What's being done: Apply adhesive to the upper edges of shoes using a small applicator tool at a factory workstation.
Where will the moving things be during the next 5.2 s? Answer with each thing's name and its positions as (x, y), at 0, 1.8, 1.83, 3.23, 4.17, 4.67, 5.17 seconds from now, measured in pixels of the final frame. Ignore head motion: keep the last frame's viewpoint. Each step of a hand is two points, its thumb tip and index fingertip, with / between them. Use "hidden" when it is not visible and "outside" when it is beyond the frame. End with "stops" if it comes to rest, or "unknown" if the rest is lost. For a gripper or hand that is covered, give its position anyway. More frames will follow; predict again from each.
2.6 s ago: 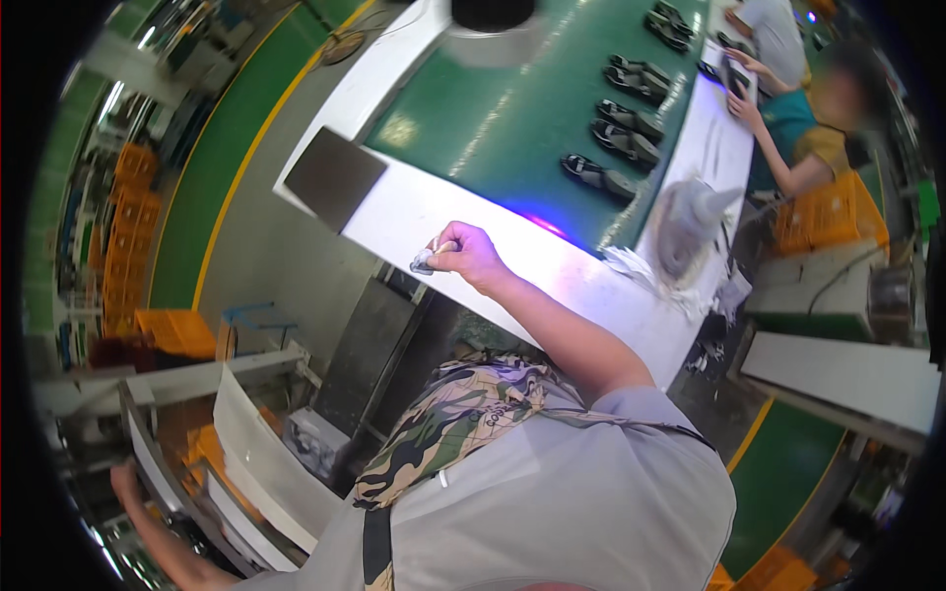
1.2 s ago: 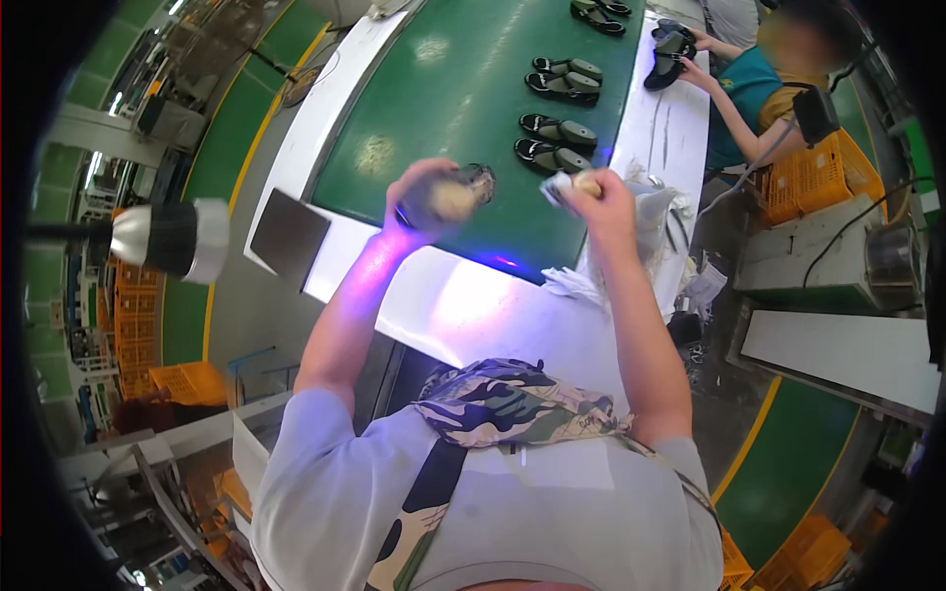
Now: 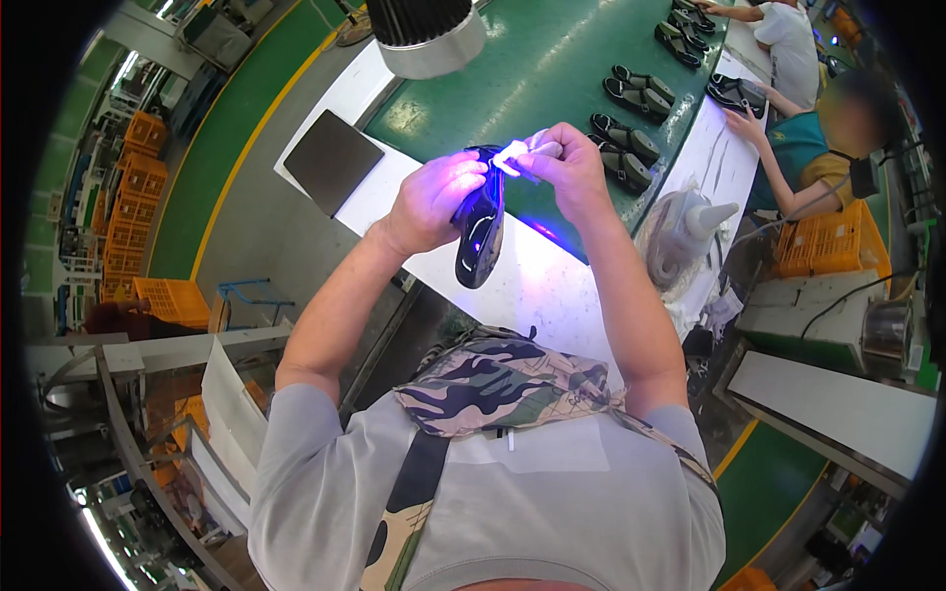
small cloth-wrapped applicator brush: (516, 155) (490, 218) (487, 221) (328, 279) (351, 279) (621, 290) (676, 278)
glossy black shoe on a last: (479, 219) (463, 245) (460, 244) (269, 340) hidden hidden hidden
glossy black shoe on a last: (622, 168) (622, 168) (622, 168) (622, 168) (622, 168) (622, 168) (597, 193)
left hand: (478, 201)/(481, 178) (459, 240)/(482, 228) (456, 238)/(479, 228) (260, 343)/(269, 319) (254, 455)/(247, 463) (520, 208)/(516, 214) (603, 181)/(593, 191)
right hand: (523, 157)/(538, 151) (500, 217)/(517, 208) (498, 221)/(515, 211) (334, 278)/(336, 263) (354, 281)/(362, 272) (619, 286)/(628, 289) (676, 284)/(681, 285)

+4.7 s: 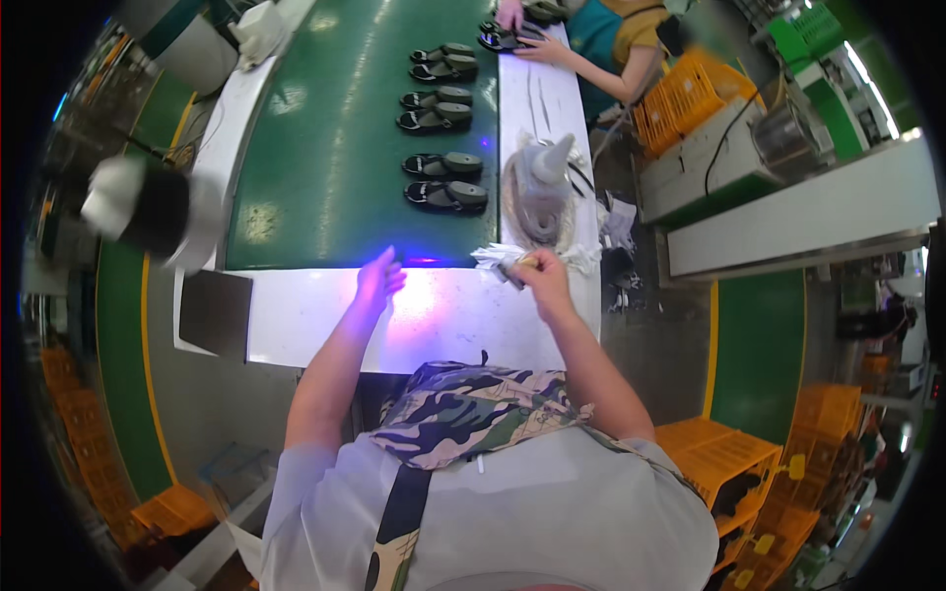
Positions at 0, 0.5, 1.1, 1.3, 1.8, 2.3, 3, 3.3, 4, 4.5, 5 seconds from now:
small cloth-wrapped applicator brush: (513, 270) (557, 226) (544, 218) (546, 222) (538, 218) (378, 226) (280, 349) (250, 381) (224, 413) (246, 419) (260, 448)
glossy black shoe on a last: (445, 195) (447, 196) (439, 204) (429, 206) (400, 232) (351, 341) (276, 409) (264, 428) (268, 473) (261, 465) (255, 472)
left hand: (388, 253)/(389, 259) (447, 182)/(444, 196) (413, 206)/(428, 199) (408, 210)/(421, 202) (427, 247)/(406, 208) (363, 305)/(346, 287) (292, 382)/(267, 363) (294, 425)/(273, 404) (295, 478)/(278, 447) (274, 460)/(274, 431) (254, 450)/(264, 433)
right hand: (510, 269)/(519, 265) (561, 231)/(566, 229) (552, 226)/(549, 223) (552, 228)/(554, 225) (543, 215)/(548, 214) (386, 225)/(398, 212) (282, 345)/(282, 329) (249, 377)/(249, 364) (226, 408)/(223, 399) (249, 415)/(244, 407) (264, 443)/(257, 432)

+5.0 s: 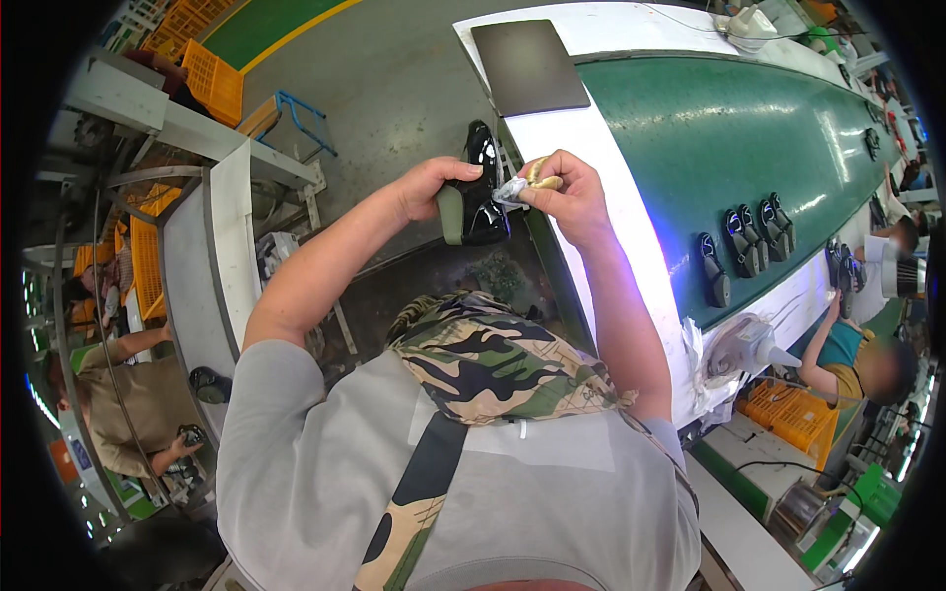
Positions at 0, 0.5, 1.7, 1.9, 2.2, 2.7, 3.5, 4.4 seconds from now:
small cloth-wrapped applicator brush: (516, 189) (514, 201) (560, 202) (630, 246) (696, 348) (713, 377) (750, 241) (756, 254)
glossy black shoe on a last: (477, 188) (471, 204) (215, 318) stops
glossy black shoe on a last: (714, 269) (714, 269) (714, 269) (714, 269) (714, 269) (729, 244) (710, 273) (684, 257)
left hand: (477, 172)/(494, 179) (459, 174)/(483, 186) (209, 259)/(211, 260) (322, 168)/(321, 165) (684, 252)/(654, 261) (722, 243)/(723, 241) (703, 253)/(737, 250) (661, 275)/(686, 245)
right hand: (526, 194)/(541, 184) (525, 208)/(543, 200) (563, 206)/(574, 204) (630, 249)/(640, 251) (696, 350)/(700, 355) (717, 379)/(719, 383) (753, 249)/(759, 252) (758, 262)/(765, 266)

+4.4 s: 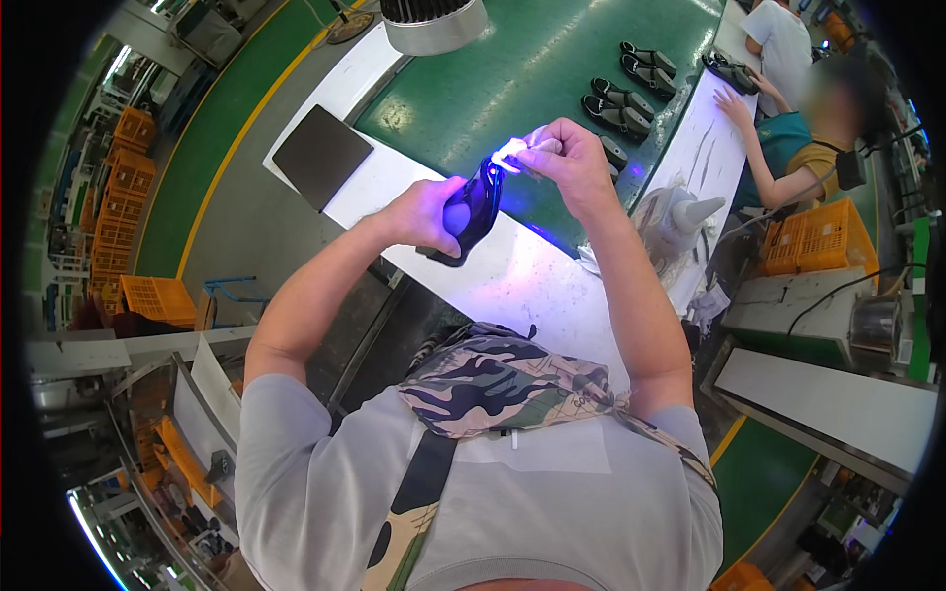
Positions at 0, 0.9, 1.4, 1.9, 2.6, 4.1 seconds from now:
small cloth-wrapped applicator brush: (513, 152) (487, 195) (480, 218) (459, 230) (383, 252) (370, 274)
glossy black shoe on a last: (220, 465) (220, 465) (220, 465) (220, 465) (220, 465) (259, 513)
glossy black shoe on a last: (470, 214) (457, 210) (454, 239) (423, 242) (192, 358) (189, 416)
left hand: (457, 248)/(468, 201) (458, 206)/(470, 201) (441, 217)/(462, 219) (401, 229)/(433, 229) (184, 359)/(188, 351) (241, 502)/(249, 510)
right hand: (523, 156)/(538, 151) (496, 195)/(510, 189) (490, 223)/(505, 212) (469, 235)/(482, 222) (387, 250)/(392, 240) (375, 273)/(377, 264)

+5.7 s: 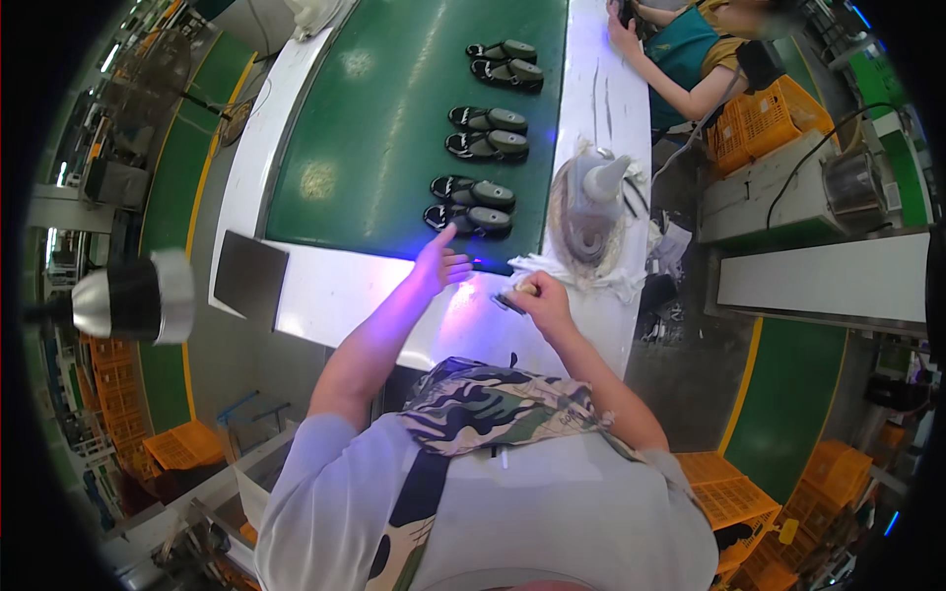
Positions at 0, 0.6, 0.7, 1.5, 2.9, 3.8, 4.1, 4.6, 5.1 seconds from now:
small cloth-wrapped applicator brush: (511, 297) (574, 257) (574, 248) (354, 253) (315, 339) (330, 373) (328, 364) (333, 343) (349, 337)
glossy black shoe on a last: (469, 220) (432, 193) (427, 196) (339, 345) (326, 361) (335, 375) (308, 403) (198, 544) hidden
left hand: (446, 229)/(448, 251) (429, 214)/(443, 184) (422, 215)/(438, 181) (336, 319)/(320, 308) (333, 380)/(336, 349) (310, 368)/(330, 360) (293, 400)/(305, 384) (190, 548)/(195, 540) outside
right hand: (509, 296)/(521, 294) (573, 254)/(584, 256) (571, 247)/(583, 249) (360, 245)/(371, 238) (323, 334)/(330, 322) (339, 369)/(340, 354) (338, 358)/(338, 346) (336, 340)/(333, 328) (349, 329)/(353, 320)

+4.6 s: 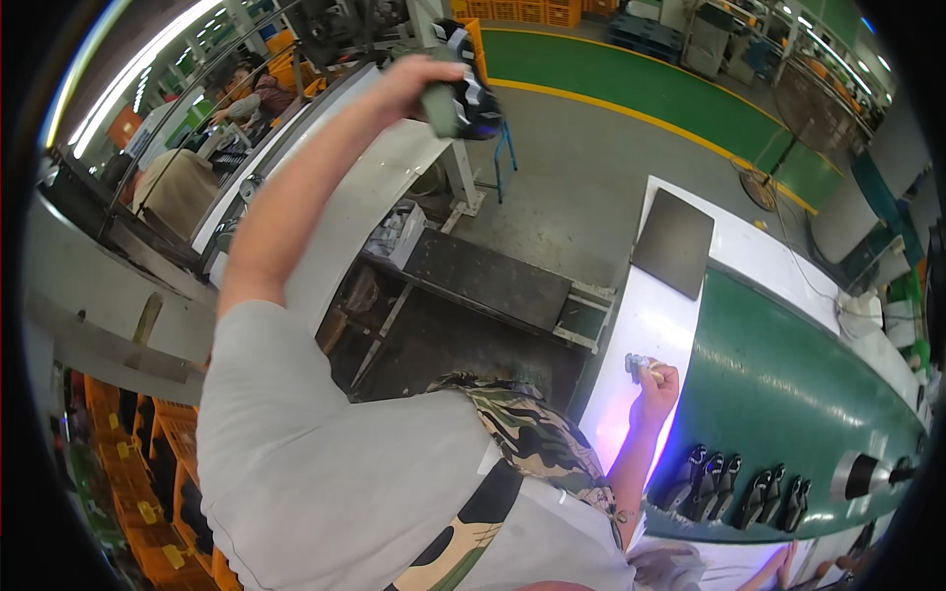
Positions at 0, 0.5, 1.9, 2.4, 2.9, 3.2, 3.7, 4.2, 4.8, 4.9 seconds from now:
small cloth-wrapped applicator brush: (640, 366) (638, 382) (630, 570) (624, 573) (679, 548) (713, 508) (696, 473) (718, 465) (727, 455) (726, 457)
glossy black shoe on a last: (684, 477) (684, 477) (687, 474) (692, 476) (665, 495) (661, 487) (668, 451) (670, 436) (654, 441) (651, 444)
left hand: (462, 73)/(463, 84) (312, 110)/(320, 86) (686, 469)/(688, 476) (666, 493)/(692, 484) (675, 494)/(697, 498) (667, 484)/(692, 489) (674, 446)/(703, 447) (637, 441)/(675, 434) (622, 444)/(657, 439) (620, 447)/(653, 442)
right hand: (642, 372)/(654, 373) (646, 385)/(651, 390) (625, 572)/(630, 573) (622, 578)/(620, 582) (679, 554)/(677, 557) (711, 512)/(712, 520) (698, 480)/(703, 486) (718, 472)/(723, 479) (728, 466)/(732, 473) (725, 468)/(729, 475)

